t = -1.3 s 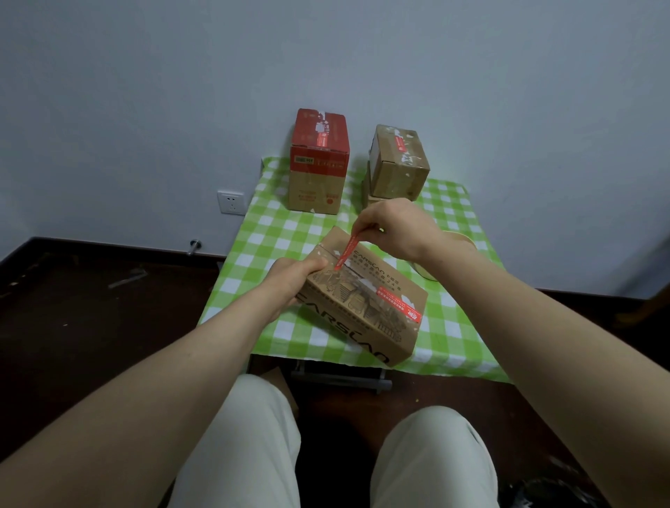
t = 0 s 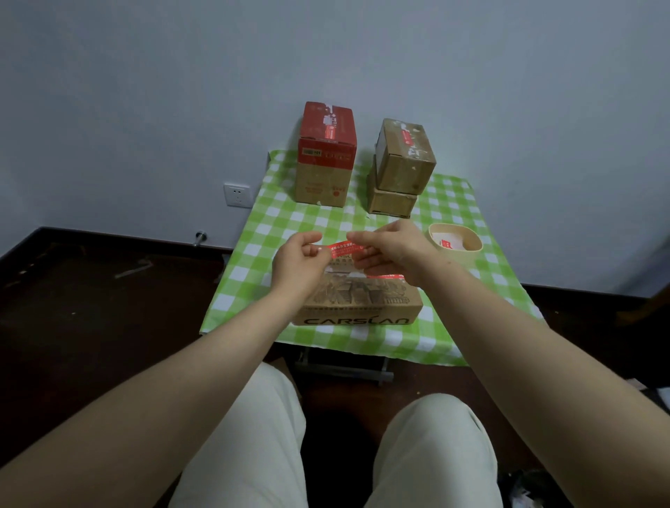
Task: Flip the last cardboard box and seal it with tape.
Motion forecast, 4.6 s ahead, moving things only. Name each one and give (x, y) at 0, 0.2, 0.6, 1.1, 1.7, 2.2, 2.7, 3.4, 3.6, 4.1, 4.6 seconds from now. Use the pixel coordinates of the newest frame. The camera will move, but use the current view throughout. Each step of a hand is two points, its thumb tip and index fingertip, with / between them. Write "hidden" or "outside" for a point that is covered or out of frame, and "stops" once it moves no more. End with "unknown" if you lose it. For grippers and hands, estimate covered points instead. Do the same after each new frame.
red printed tape strip: (341, 248) (331, 251) (322, 262) (321, 269) (326, 272) stops
left hand: (328, 250)/(320, 234) (310, 254)/(309, 238) (304, 266)/(296, 257) (305, 270)/(291, 256) (309, 274)/(302, 263) (312, 274)/(300, 262) (296, 260)/(297, 242) (327, 315)/(320, 253) (325, 318)/(318, 255) (314, 325)/(314, 256) (316, 323)/(317, 255)
right hand: (346, 239)/(354, 252) (346, 247)/(349, 251) (338, 265)/(344, 254) (340, 274)/(352, 260) (340, 273)/(349, 262) (340, 272)/(347, 266) (365, 259)/(359, 240) (347, 318)/(338, 261) (357, 319)/(348, 258) (360, 324)/(350, 260) (366, 322)/(349, 260)

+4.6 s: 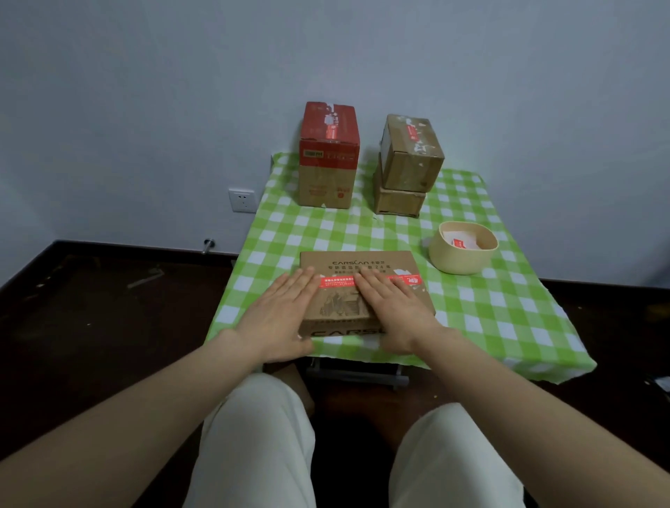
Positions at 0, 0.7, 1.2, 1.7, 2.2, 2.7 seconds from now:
flat brown CARSLAN cardboard box: (364, 292) (365, 288) (359, 292) (416, 226) (532, 166) (469, 183)
red printed tape strip: (333, 282) (334, 278) (330, 280) (386, 192) (530, 126) (458, 154)
left hand: (322, 333)/(320, 261) (343, 329)/(326, 257) (322, 280)/(309, 268) (362, 190)/(372, 200) (415, 130)/(415, 137) (414, 148)/(408, 145)
right hand: (375, 330)/(355, 266) (352, 326)/(346, 259) (405, 285)/(411, 266) (482, 232)/(472, 246) (553, 168)/(553, 178) (475, 171)/(478, 185)

